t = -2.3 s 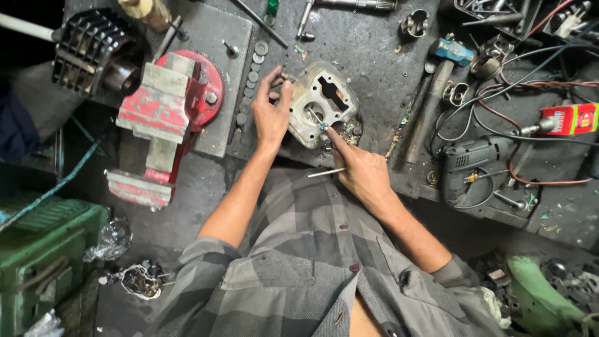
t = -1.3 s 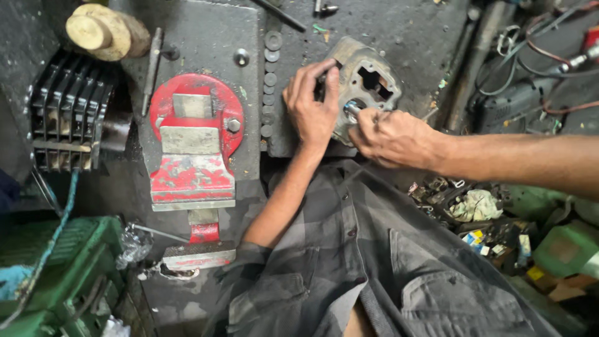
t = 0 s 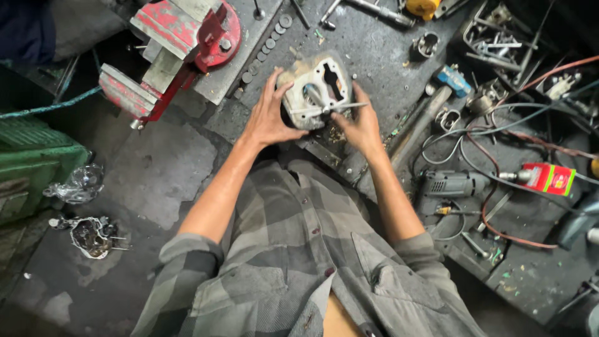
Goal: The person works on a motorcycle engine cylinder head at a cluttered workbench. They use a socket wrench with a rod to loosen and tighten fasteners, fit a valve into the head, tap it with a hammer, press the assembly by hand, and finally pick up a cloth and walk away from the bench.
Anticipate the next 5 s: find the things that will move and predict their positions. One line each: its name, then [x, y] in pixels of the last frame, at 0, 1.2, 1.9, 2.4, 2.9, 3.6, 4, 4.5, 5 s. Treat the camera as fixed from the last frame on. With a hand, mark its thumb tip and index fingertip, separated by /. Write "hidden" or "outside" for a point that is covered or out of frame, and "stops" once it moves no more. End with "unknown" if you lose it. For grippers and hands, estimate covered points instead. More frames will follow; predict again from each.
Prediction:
grey metal cylinder head: [315, 91] [297, 76] [293, 85] [305, 87] [308, 91] [314, 89] stops
T-handle socket wrench with rod: [324, 104] [304, 92] [300, 100] [308, 104] [305, 112] [315, 100] [315, 94] [326, 111] [317, 102]
left hand: [303, 134]/[289, 80] [286, 113]/[256, 58] [255, 59]/[247, 44] [270, 45]/[269, 43] [273, 45]/[270, 42] [283, 52]/[280, 50] [284, 50]/[281, 48] [282, 49]/[279, 45] [277, 58]/[273, 53]
right hand: [332, 116]/[353, 82] [319, 100]/[332, 67] [320, 97]/[300, 76] [290, 101]/[295, 83] [294, 100]/[294, 102] [335, 78]/[341, 73] [317, 99]/[304, 77] [309, 113]/[313, 94] [319, 86]/[306, 89]

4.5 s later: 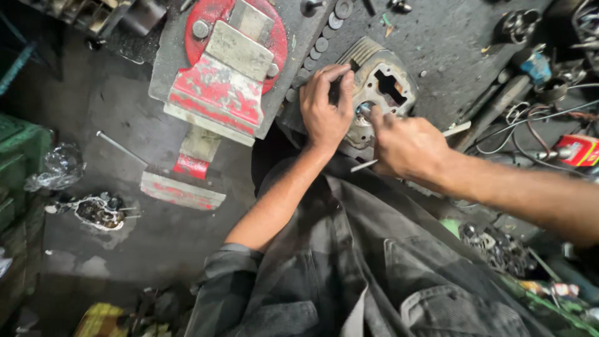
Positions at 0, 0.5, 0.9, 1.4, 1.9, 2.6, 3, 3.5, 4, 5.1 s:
grey metal cylinder head: [374, 97] [373, 96] [362, 98] [362, 98] [362, 98] [362, 98] [362, 98] [362, 98] [369, 96] [377, 100]
T-handle socket wrench with rod: [391, 134] [387, 132] [387, 127] [387, 127] [387, 127] [387, 127] [387, 127] [387, 127] [389, 136] [398, 145]
left hand: [351, 76]/[345, 70] [348, 96]/[342, 87] [333, 212]/[340, 209] [364, 220]/[367, 213] [362, 226]/[359, 209] [332, 211]/[342, 205] [338, 204]/[344, 188] [340, 159]/[342, 152] [338, 89]/[333, 74] [346, 90]/[342, 79]
right hand: [383, 153]/[385, 124] [409, 137]/[382, 127] [417, 169]/[414, 152] [388, 234]/[378, 231] [429, 201]/[419, 190] [378, 211]/[369, 203] [361, 211]/[346, 211] [419, 198]/[409, 195] [387, 146]/[386, 130] [444, 147]/[467, 113]

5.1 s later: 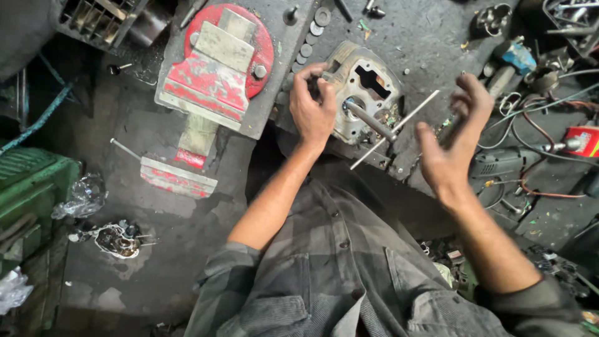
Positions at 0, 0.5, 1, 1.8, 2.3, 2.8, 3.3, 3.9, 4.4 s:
grey metal cylinder head: [360, 94] [360, 95] [367, 94] [364, 94] [366, 101] [361, 100] [369, 104] [365, 97] [369, 97]
left hand: [323, 80]/[318, 69] [320, 80]/[318, 71] [329, 73]/[327, 66] [329, 75]/[328, 68] [333, 79]/[332, 72] stops
right hand: [423, 120]/[438, 81] [378, 141]/[368, 111] [367, 130]/[367, 127] [372, 133]/[374, 111] [377, 122]/[368, 128] [383, 146]/[386, 112] [370, 138]/[374, 133] [414, 135]/[402, 106] [379, 139]/[371, 103]

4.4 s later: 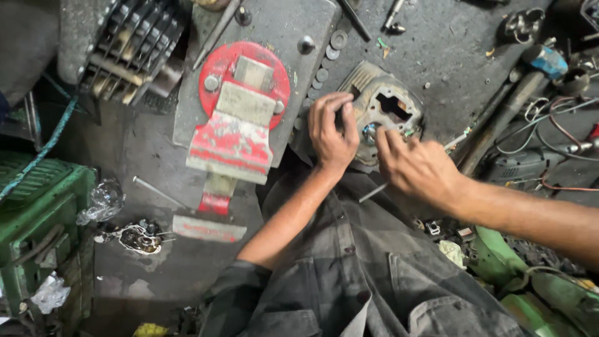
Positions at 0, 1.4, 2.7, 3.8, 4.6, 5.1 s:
grey metal cylinder head: [382, 114] [387, 113] [389, 116] stops
left hand: [348, 103]/[347, 97] [351, 104]/[350, 97] [356, 105]/[356, 99] [358, 107]/[356, 101] stops
right hand: [393, 163]/[385, 126] [399, 165]/[392, 132] [395, 169]/[399, 143] [402, 167]/[400, 136] [424, 177]/[412, 140] [398, 164]/[396, 145]

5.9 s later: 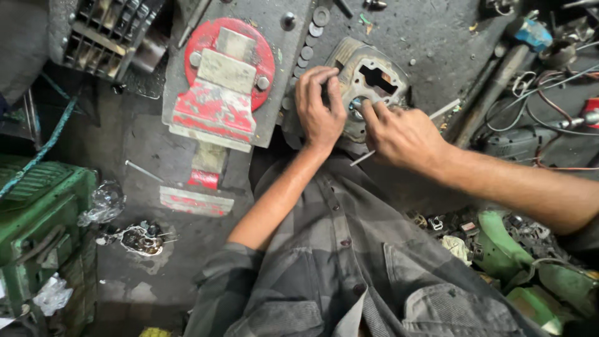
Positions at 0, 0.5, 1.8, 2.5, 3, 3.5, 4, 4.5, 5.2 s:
T-handle socket wrench with rod: [386, 124] [386, 128] [452, 164] hidden hidden [457, 166] [452, 156] [422, 123] [393, 111]
left hand: [334, 78]/[333, 72] [335, 80]/[332, 74] [311, 110]/[300, 91] [305, 112]/[303, 96] [309, 131]/[304, 112] [311, 111]/[310, 100] [319, 92]/[311, 86] [329, 89]/[320, 82] [342, 65]/[326, 53]
right hand: [375, 133]/[375, 107] [384, 115]/[365, 120] [439, 168]/[447, 159] unknown

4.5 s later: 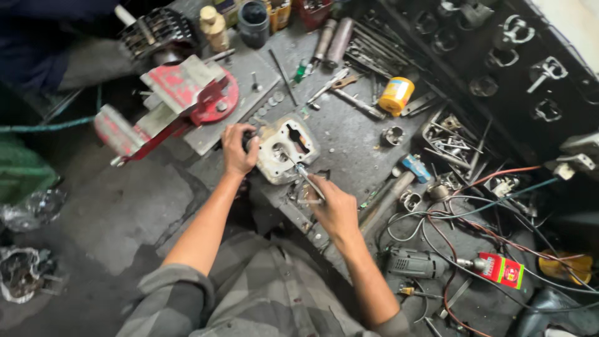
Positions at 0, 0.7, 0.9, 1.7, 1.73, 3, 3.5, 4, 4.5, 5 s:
grey metal cylinder head: [284, 150] [290, 153] [290, 155] [293, 159] [292, 158] [289, 159] [288, 158] [291, 158] stops
T-handle socket wrench with rod: [314, 186] [295, 168] [292, 175] [276, 154] [277, 154] [287, 179] [287, 192] [282, 164] [296, 194] [284, 167]
left hand: [257, 138]/[252, 129] [273, 129]/[267, 119] [273, 133]/[268, 128] [273, 136]/[268, 133] [273, 136]/[268, 133] [270, 137]/[266, 136] [269, 140]/[265, 135] [271, 138]/[266, 136] stops
right hand: [313, 194]/[313, 179] [291, 169]/[288, 155] [289, 178]/[291, 165] [296, 166]/[300, 133] [292, 175]/[284, 135] [285, 190]/[286, 159] [282, 195]/[287, 194] [299, 190]/[299, 149] [283, 210]/[296, 179] [298, 169]/[312, 156]

